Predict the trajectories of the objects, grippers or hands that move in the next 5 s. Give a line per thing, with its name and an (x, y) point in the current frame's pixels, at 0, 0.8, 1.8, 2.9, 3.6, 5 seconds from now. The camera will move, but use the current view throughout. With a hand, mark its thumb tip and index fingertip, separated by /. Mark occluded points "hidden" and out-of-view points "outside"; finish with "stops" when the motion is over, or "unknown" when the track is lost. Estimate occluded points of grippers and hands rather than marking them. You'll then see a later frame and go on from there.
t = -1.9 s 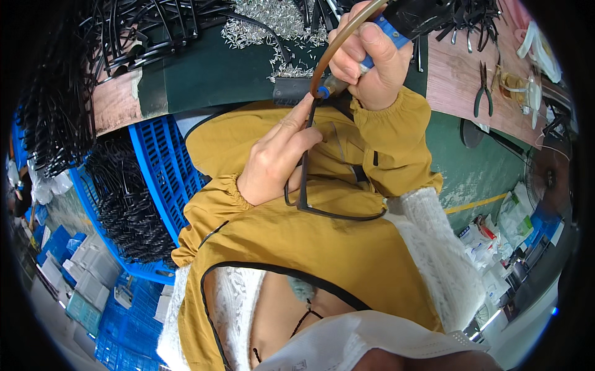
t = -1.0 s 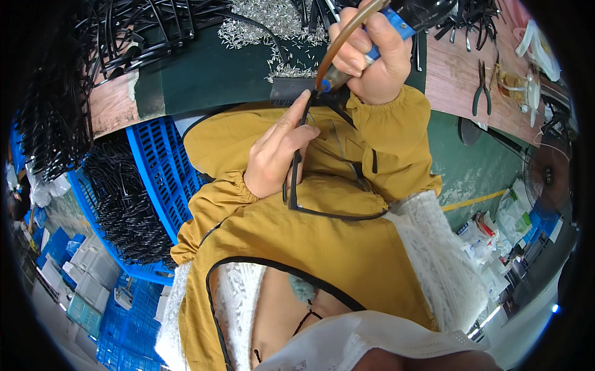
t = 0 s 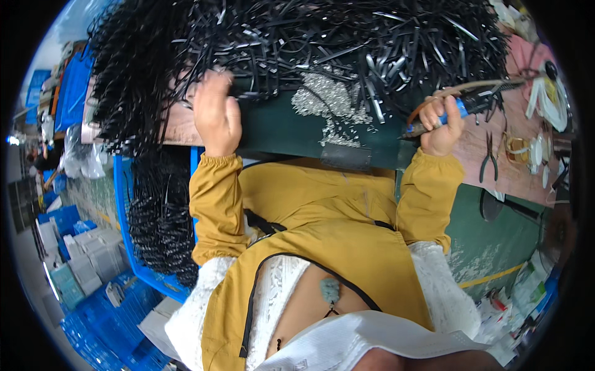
black eyeglass frame: hidden hidden (291, 165) (321, 184) (326, 186) (326, 193)
black eyeglass temple arm: hidden hidden hidden (400, 140) (398, 151) (334, 200)
left hand: (219, 95)/(216, 83) outside (295, 153)/(310, 131) (341, 190)/(323, 172) (346, 186)/(331, 166) (340, 177)/(360, 177)
right hand: (449, 97)/(449, 93) (437, 94)/(437, 88) (487, 92)/(484, 88) (361, 147)/(366, 142) (358, 156)/(360, 147) (359, 149)/(360, 144)

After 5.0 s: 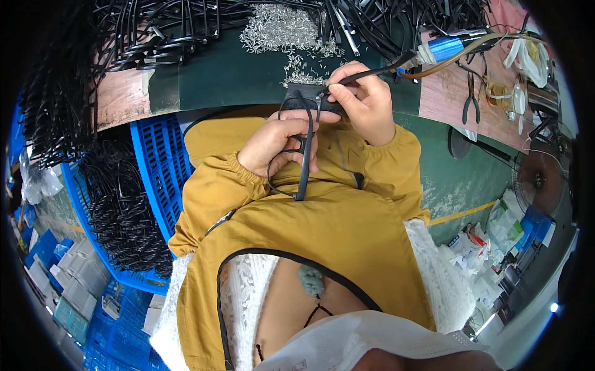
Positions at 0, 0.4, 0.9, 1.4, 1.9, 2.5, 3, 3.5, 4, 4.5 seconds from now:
blue and black electric screwdriver: (446, 47) (446, 47) (446, 47) (430, 44) (409, 29) (413, 75) (412, 88) (424, 42) (414, 51) (412, 53)
black eyeglass frame: (296, 147) (302, 145) (296, 135) (266, 126) (308, 151) (313, 156) (313, 157) (291, 139) (295, 131) (305, 154)
black eyeglass temple arm: (307, 153) (315, 151) (309, 142) (275, 131) (311, 151) (299, 158) (298, 159) (290, 144) (349, 177) (345, 218)
black eyeglass temple arm: (367, 73) (346, 74) (295, 66) (201, 65) (267, 74) (264, 80) (266, 82) (225, 60) (340, 125) (364, 135)
left hand: (311, 124)/(334, 122) (313, 125)/(336, 122) (309, 105)/(324, 94) (269, 95)/(289, 82) (315, 124)/(323, 122) (322, 120)/(326, 118) (320, 121)/(329, 118) (277, 108)/(313, 101) (315, 118)/(311, 102) (309, 141)/(328, 121)
right hand: (330, 88)/(331, 83) (326, 86)/(326, 81) (367, 91)/(367, 84) (453, 26)/(434, 6) (425, 1)/(409, 8) (398, 61)/(392, 44) (385, 73)/(398, 63) (411, 23)/(406, 33) (407, 28)/(396, 20) (394, 32)/(391, 21)

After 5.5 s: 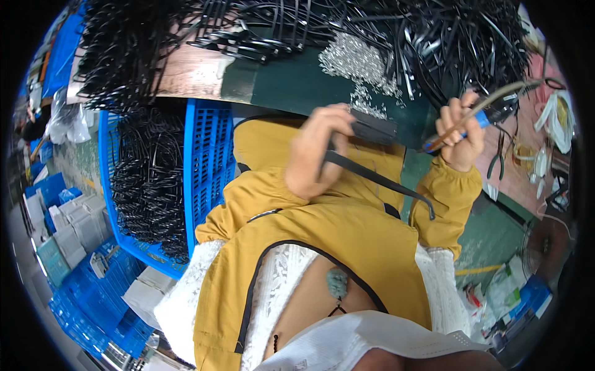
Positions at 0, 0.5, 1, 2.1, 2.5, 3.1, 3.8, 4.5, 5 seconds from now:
blue and black electric screwdriver: (476, 121) (488, 114) stops
black eyeglass frame: (329, 148) (192, 67) hidden hidden hidden hidden hidden hidden hidden
black eyeglass frame: hidden hidden hidden hidden hidden (298, 79) (341, 114) (343, 155) (307, 121)
black eyeglass temple arm: hidden hidden hidden hidden hidden hidden (419, 131) (397, 112) (380, 116)
stack of assembled black eyeglasses: (256, 30) (256, 30) (166, 42) hidden hidden hidden hidden hidden hidden
left hand: (334, 136)/(341, 129) (191, 59)/(158, 47) (107, 52)/(138, 30) unknown
right hand: (471, 116)/(466, 103) (487, 105)/(483, 96) (485, 103)/(482, 95) (459, 77)/(471, 71) (483, 81)/(479, 77) (525, 162)/(523, 147) (412, 131)/(408, 128) (384, 112)/(387, 108) (377, 127)/(384, 101)

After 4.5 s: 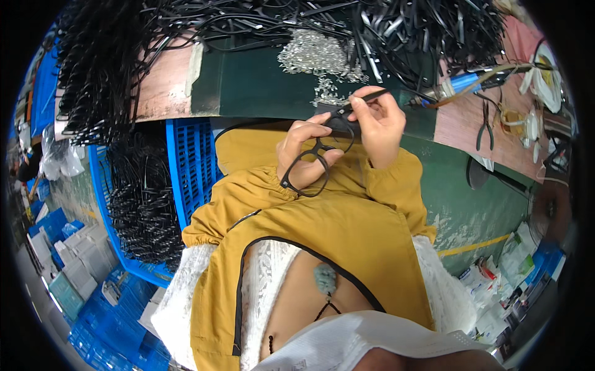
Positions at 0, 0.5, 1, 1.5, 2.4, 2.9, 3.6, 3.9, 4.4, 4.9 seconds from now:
black eyeglass frame: (319, 150) (276, 122) (85, 105) (79, 86) (76, 131) (67, 73) (199, 71) (313, 117) (286, 118) (278, 122)
black eyeglass temple arm: (367, 98) (351, 105) hidden hidden hidden hidden hidden (386, 116) (375, 114) (340, 151)
left hand: (340, 155)/(324, 130) (277, 108)/(265, 88) (67, 99)/(77, 88) (59, 84)/(64, 65) (51, 129)/(67, 100) (49, 69)/(65, 48) (169, 48)/(194, 35) (321, 114)/(312, 97) (295, 107)/(292, 92) (270, 86)/(292, 90)
right hand: (355, 101)/(357, 96) (349, 117)/(352, 89) (362, 107)/(361, 94) (361, 108)/(360, 98) (361, 106)/(360, 96) (361, 106)/(360, 97) (357, 110)/(357, 93) (363, 108)/(363, 100) (351, 117)/(346, 92) (288, 1)/outside

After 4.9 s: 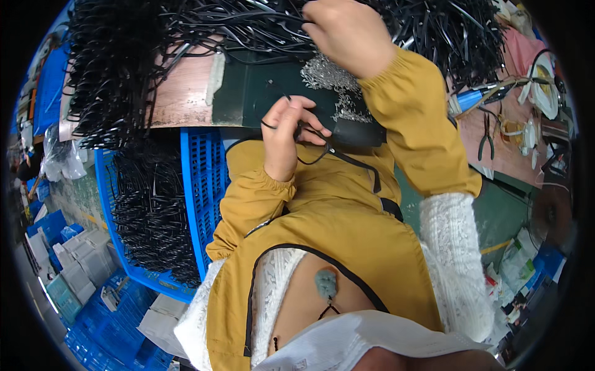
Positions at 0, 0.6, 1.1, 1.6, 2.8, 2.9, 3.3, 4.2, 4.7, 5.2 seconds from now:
blue and black electric screwdriver: (469, 98) (469, 98) (469, 98) (469, 98) (442, 122) (440, 121) (447, 84) (427, 89) (459, 105) (470, 109)
black eyeglass frame: (299, 134) (342, 170) (343, 172) (352, 144) (350, 182) (350, 182) (340, 153) (338, 170) (278, 113) (220, 96)
black eyeglass temple arm: (358, 163) (331, 198) (369, 205) (357, 206) (289, 186) (291, 185) (297, 155) (359, 238) hidden hidden
black eyeglass temple arm: hidden (398, 119) (378, 110) (372, 90) (330, 107) (332, 107) (285, 80) (378, 181) hidden hidden
left hand: (293, 100)/(312, 104) (352, 146)/(368, 152) (357, 150)/(373, 155) (368, 115)/(363, 97) (364, 150)/(372, 153) (365, 149)/(373, 154) (341, 128)/(363, 128) (347, 158)/(357, 153) (278, 112)/(267, 103) outside
right hand: (312, 18)/(314, 15) (381, 121)/(383, 116) (366, 124)/(368, 117) (497, 105)/(489, 90) (430, 111)/(428, 106) (425, 112)/(425, 107) (451, 65)/(439, 62) (412, 63)/(412, 65) (461, 98)/(441, 80) (446, 90)/(445, 91)

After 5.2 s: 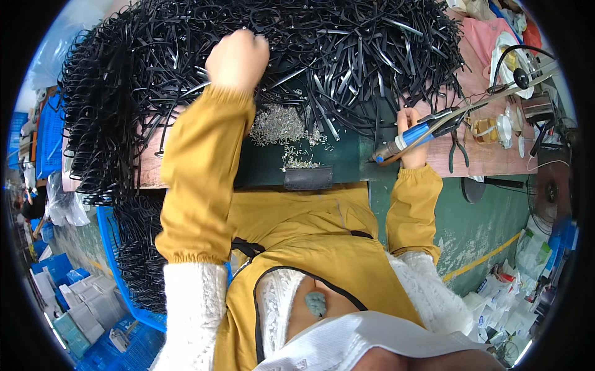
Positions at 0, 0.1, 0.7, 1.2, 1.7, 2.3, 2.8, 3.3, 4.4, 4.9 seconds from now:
black eyeglass frame: hidden hidden (219, 120) (278, 192) (293, 205) (300, 208) (256, 187) (252, 181) (282, 199) (254, 185)
black eyeglass temple arm: hidden hidden (455, 157) (355, 159) (365, 160) (348, 161) (307, 213) (310, 198) (353, 162) (318, 215)
left hand: (257, 45)/(244, 45) (265, 35)/(248, 37) (198, 105)/(215, 103) (284, 191)/(269, 174) (313, 213)/(287, 186) (317, 209)/(295, 189) (253, 169)/(259, 159) (243, 163)/(251, 158) (298, 200)/(278, 184) (246, 166)/(271, 161)
right hand: (401, 112)/(402, 113) (406, 111)/(406, 110) (455, 157)/(435, 159) (328, 163)/(330, 160) (335, 163)/(337, 158) (327, 161)/(327, 157) (265, 83)/(261, 77) (270, 100)/(262, 89) (324, 173)/(320, 163) (273, 100)/(274, 95)

